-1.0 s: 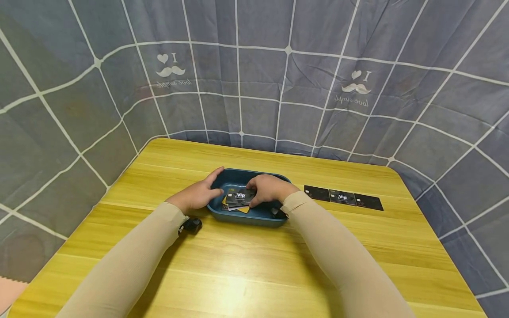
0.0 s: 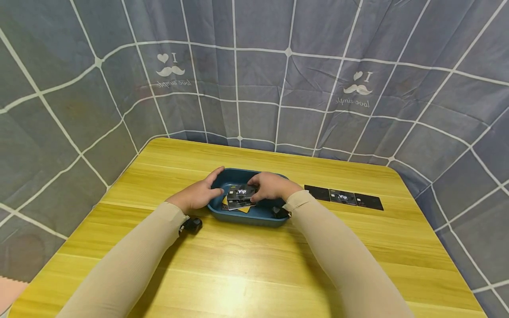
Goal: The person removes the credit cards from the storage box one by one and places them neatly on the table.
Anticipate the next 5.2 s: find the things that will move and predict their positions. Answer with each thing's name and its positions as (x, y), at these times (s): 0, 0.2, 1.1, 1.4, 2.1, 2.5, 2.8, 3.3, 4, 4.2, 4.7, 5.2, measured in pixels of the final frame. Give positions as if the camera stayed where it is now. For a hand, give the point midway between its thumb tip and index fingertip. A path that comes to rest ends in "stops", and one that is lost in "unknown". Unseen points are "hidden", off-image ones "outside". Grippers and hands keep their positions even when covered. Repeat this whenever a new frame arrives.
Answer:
black VIP card: (243, 192) (242, 189) (302, 172) (327, 174) (328, 199) (323, 213) (322, 216) (322, 211) stops
right hand: (246, 192) (246, 190) (308, 172) (333, 175) (335, 202) (329, 213) (328, 217) (328, 213) stops

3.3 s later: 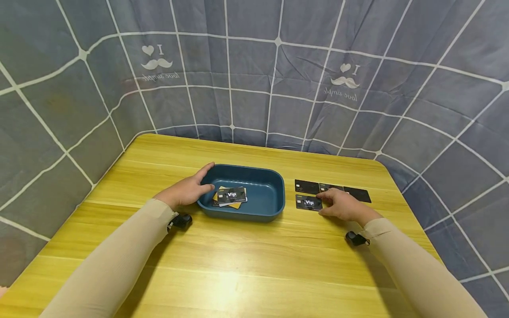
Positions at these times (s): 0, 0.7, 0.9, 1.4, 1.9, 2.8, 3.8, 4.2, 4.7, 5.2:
right hand: (315, 205) (313, 202) (313, 203) (313, 204) (314, 204) (314, 203) (278, 162) (253, 158) (234, 164) (233, 184)

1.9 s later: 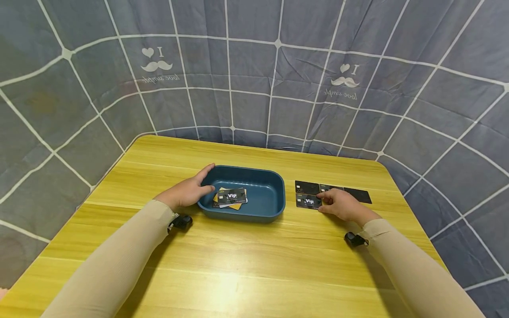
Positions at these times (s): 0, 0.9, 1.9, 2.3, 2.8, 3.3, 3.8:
right hand: (315, 203) (315, 202) (278, 160) (253, 157) (235, 164) (233, 184) (237, 189)

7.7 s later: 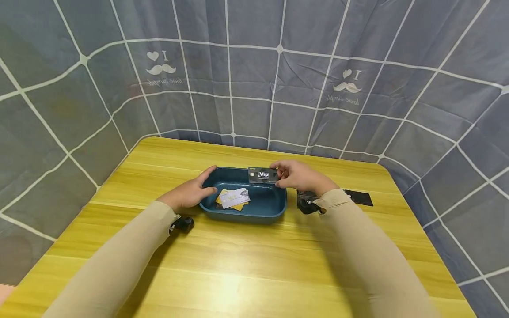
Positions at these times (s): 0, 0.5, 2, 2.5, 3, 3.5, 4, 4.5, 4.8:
black VIP card: (263, 175) (318, 186) (338, 208) stops
right hand: (270, 177) (325, 186) (345, 210) stops

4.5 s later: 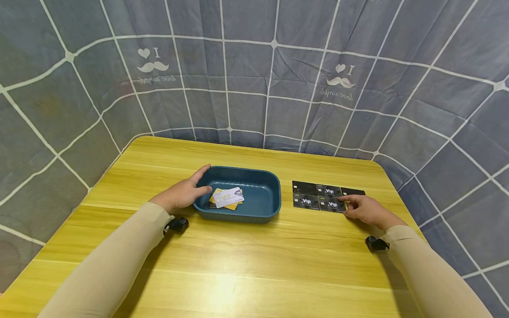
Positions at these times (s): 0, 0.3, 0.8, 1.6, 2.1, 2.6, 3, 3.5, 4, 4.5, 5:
right hand: (338, 208) (338, 207) (341, 202) (264, 167) (233, 175) (227, 178) (230, 186) (231, 189) stops

